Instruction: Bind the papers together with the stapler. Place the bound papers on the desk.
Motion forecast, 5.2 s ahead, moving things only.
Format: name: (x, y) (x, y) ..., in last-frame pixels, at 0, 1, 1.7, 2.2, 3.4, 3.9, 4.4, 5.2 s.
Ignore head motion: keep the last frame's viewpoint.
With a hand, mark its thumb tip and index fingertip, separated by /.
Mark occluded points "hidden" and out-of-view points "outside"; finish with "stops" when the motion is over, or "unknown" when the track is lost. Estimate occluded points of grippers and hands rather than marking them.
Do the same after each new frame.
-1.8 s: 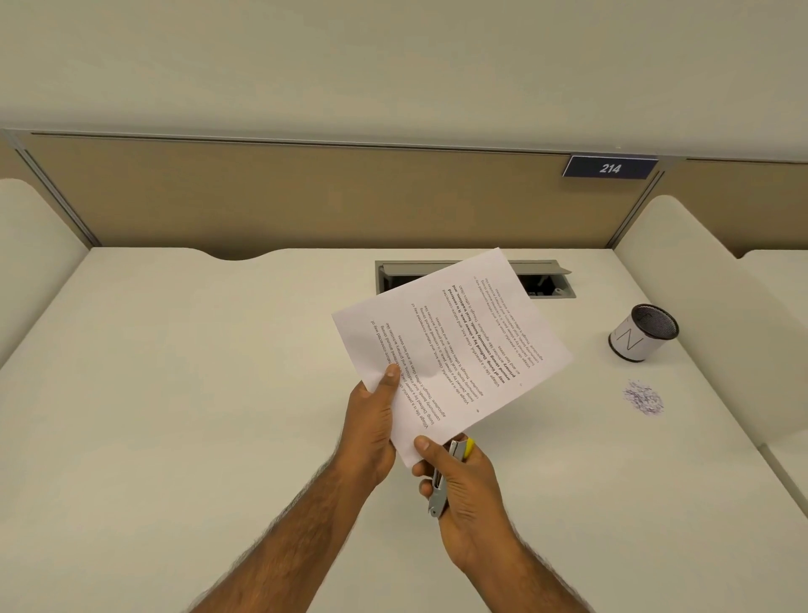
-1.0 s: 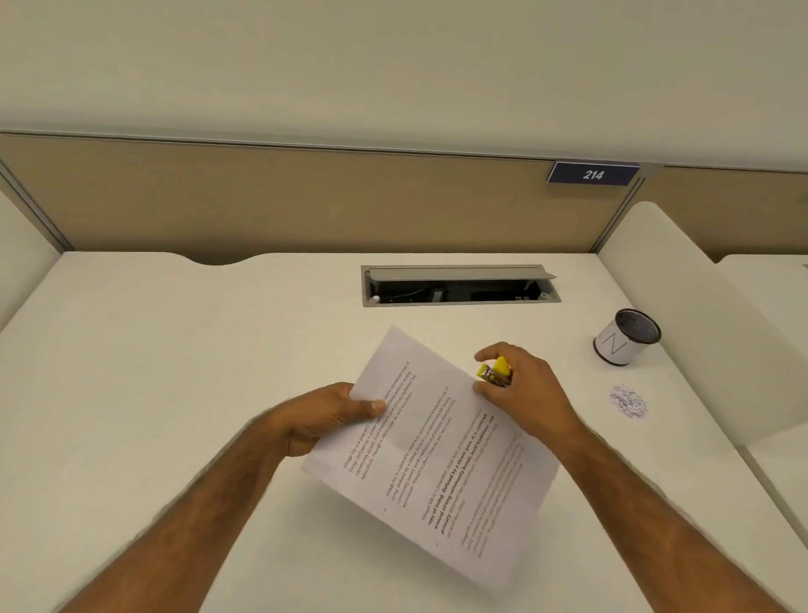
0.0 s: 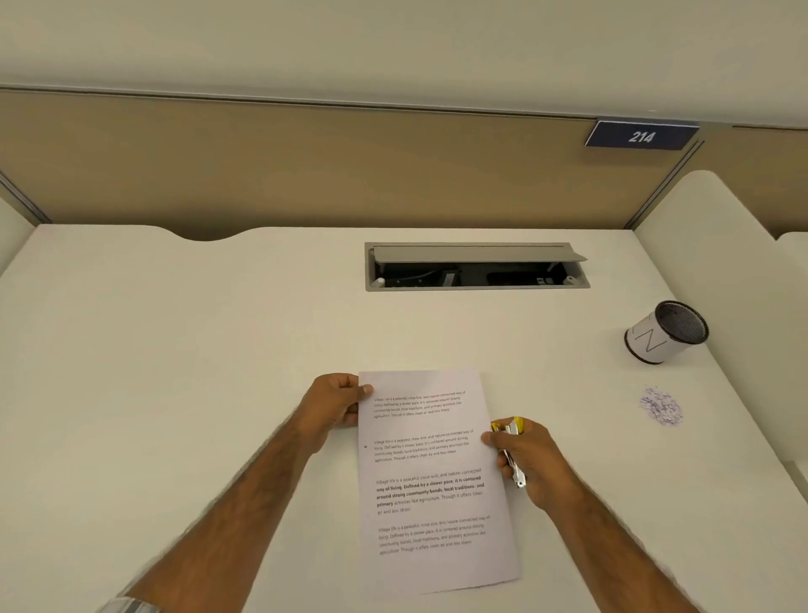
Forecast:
printed white paper sheets: (432, 473) (443, 451) (437, 398) (438, 421) (423, 422) (396, 364) (444, 425) (433, 473)
small gray and yellow stapler: (510, 449) (434, 307) (451, 311) stops
left hand: (371, 390)/(367, 395) (376, 394)/(371, 396) (395, 357)/(394, 365) (345, 304)/(326, 289) (393, 362)/(412, 354) (388, 355)/(404, 347) (320, 327)/(313, 306) (365, 362)/(372, 365)
right hand: (485, 441)/(490, 435) (436, 313)/(439, 298) (389, 456)/(417, 429) (504, 379)/(485, 377) (475, 406)/(521, 351) (394, 509)/(430, 406) (513, 445)/(498, 422) (491, 482)/(484, 476)

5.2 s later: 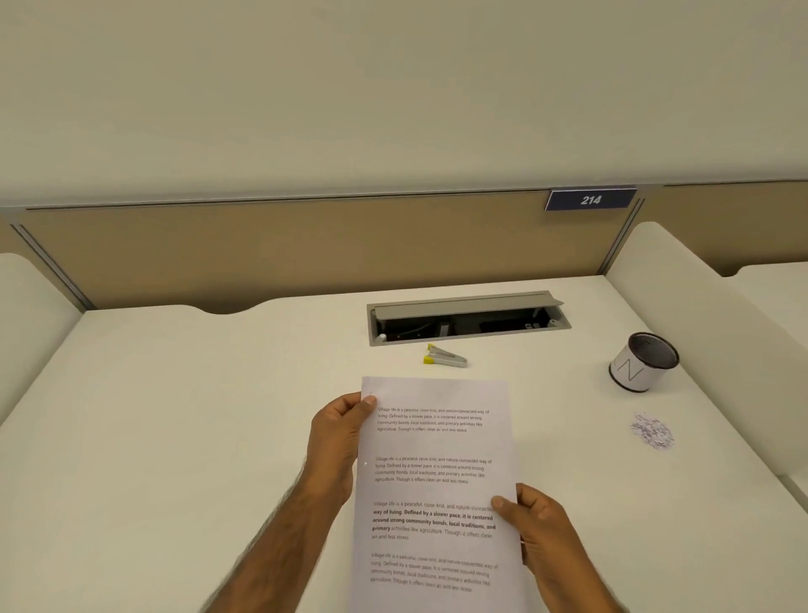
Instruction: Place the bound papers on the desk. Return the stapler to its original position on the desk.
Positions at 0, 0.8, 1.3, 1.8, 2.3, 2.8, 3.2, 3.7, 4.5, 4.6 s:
small gray and yellow stapler: (444, 358) (444, 358) (444, 358) (446, 357) (448, 356) (472, 393) (417, 412) (402, 417) stops
left hand: (371, 401)/(378, 404) (407, 441)/(384, 410) (415, 458)/(387, 421) stops
right hand: (491, 502)/(485, 498) (497, 507)/(509, 516) (505, 480)/(507, 474) (461, 367)/(469, 358) (463, 364)/(467, 362) (475, 374)/(464, 381) (415, 419)/(408, 406) (405, 420)/(393, 410) (399, 418)/(395, 419) (400, 417)/(396, 418)

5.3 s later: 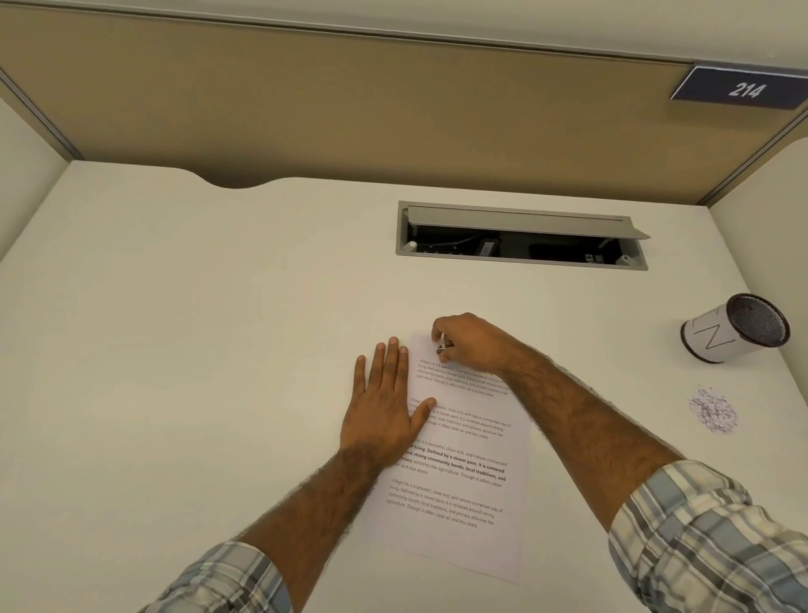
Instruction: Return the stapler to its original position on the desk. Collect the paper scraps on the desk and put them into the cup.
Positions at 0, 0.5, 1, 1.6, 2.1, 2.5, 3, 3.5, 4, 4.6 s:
small gray and yellow stapler: (443, 344) (478, 356) (470, 293) stops
right hand: (441, 356)/(438, 342) (456, 333)/(453, 329) (488, 291)/(499, 291) (485, 290)/(493, 292) (448, 337)/(448, 332) (437, 353)/(438, 335) (435, 351)/(440, 340) (436, 345)/(439, 342) (439, 337)/(443, 336) (456, 337)/(454, 338)

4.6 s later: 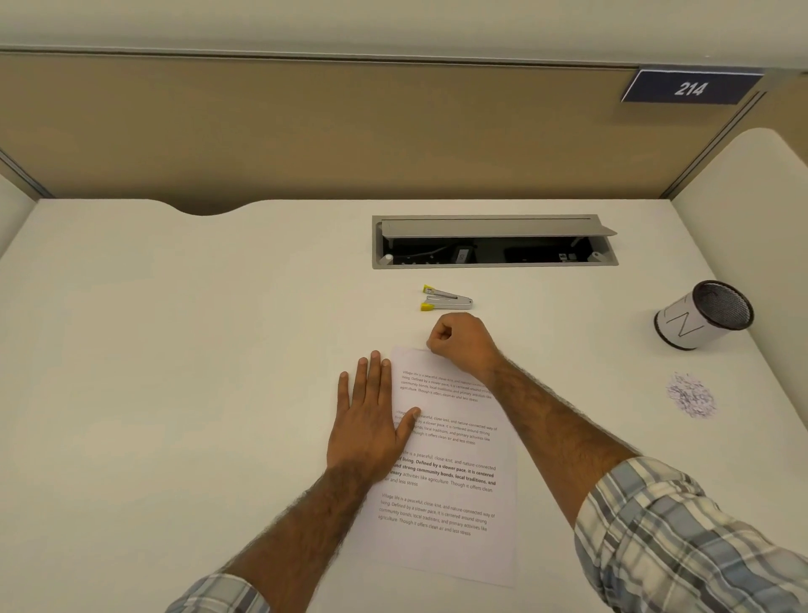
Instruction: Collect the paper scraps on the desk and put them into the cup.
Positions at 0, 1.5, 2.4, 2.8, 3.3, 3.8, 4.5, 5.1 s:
left hand: (413, 406)/(382, 360) (672, 428)/(620, 355) (653, 424)/(617, 372) (647, 423)/(619, 371) (645, 423)/(614, 372) (637, 419)/(601, 364) (407, 465)/(395, 413) (415, 469)/(398, 418)
right hand: (437, 346)/(435, 347) (711, 382)/(713, 390) (772, 299)/(761, 304) (770, 294)/(759, 301) (761, 281)/(773, 290) (664, 342)/(657, 345) (508, 399)/(510, 363) (506, 468)/(489, 455)

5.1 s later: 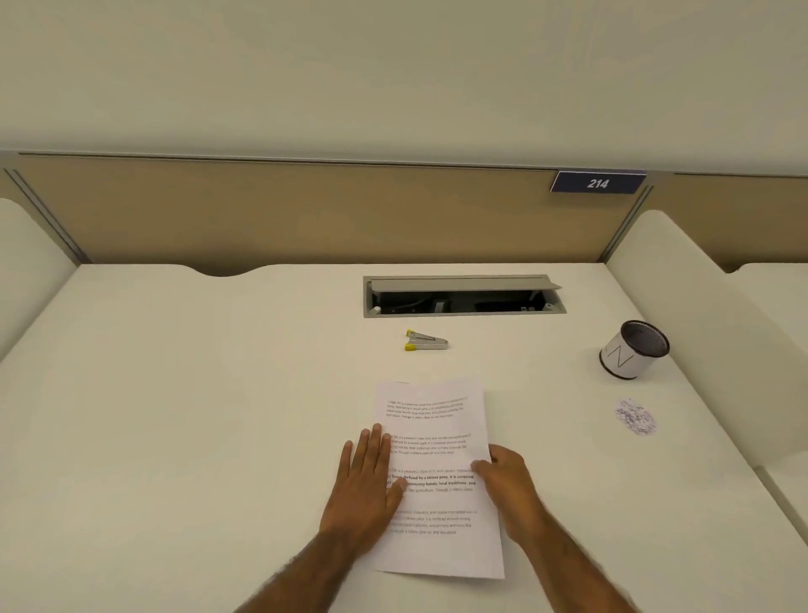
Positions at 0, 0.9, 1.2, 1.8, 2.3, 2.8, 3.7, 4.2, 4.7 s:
printed white paper sheets: (434, 471) (452, 467) (448, 424) (480, 407) (468, 386) (459, 388) (455, 412) (450, 425) (456, 391)
left hand: (401, 481)/(386, 439) (403, 398)/(403, 409) (379, 378)/(379, 393) (385, 383)/(379, 397) (401, 381)/(405, 367) (389, 396)/(396, 384) (385, 423)/(388, 411) (390, 409)/(393, 402) (394, 404)/(391, 390)
right hand: (478, 472)/(464, 462) (497, 432)/(481, 426) (563, 400)/(539, 389) (559, 398)/(549, 382) (549, 378)/(545, 362) (534, 396)/(537, 380) (538, 430)/(526, 411) (527, 417)/(516, 404) (527, 402)/(522, 385)

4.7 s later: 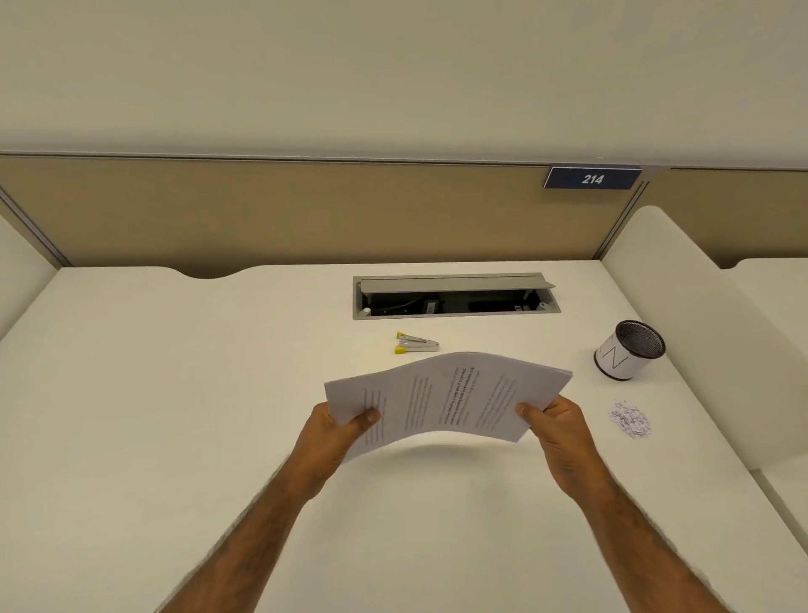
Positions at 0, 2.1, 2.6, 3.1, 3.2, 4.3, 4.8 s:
printed white paper sheets: (446, 397) (359, 396) (357, 385) (406, 364) (420, 358) (451, 369) (453, 375)
small gray and yellow stapler: (417, 344) hidden hidden (452, 461) (442, 486) (418, 532) (415, 538)
left hand: (378, 415)/(376, 398) (290, 397)/(305, 392) (286, 383)/(300, 378) (330, 362)/(341, 355) (346, 359)/(354, 349) (382, 375)/(388, 364) (384, 383)/(391, 370)

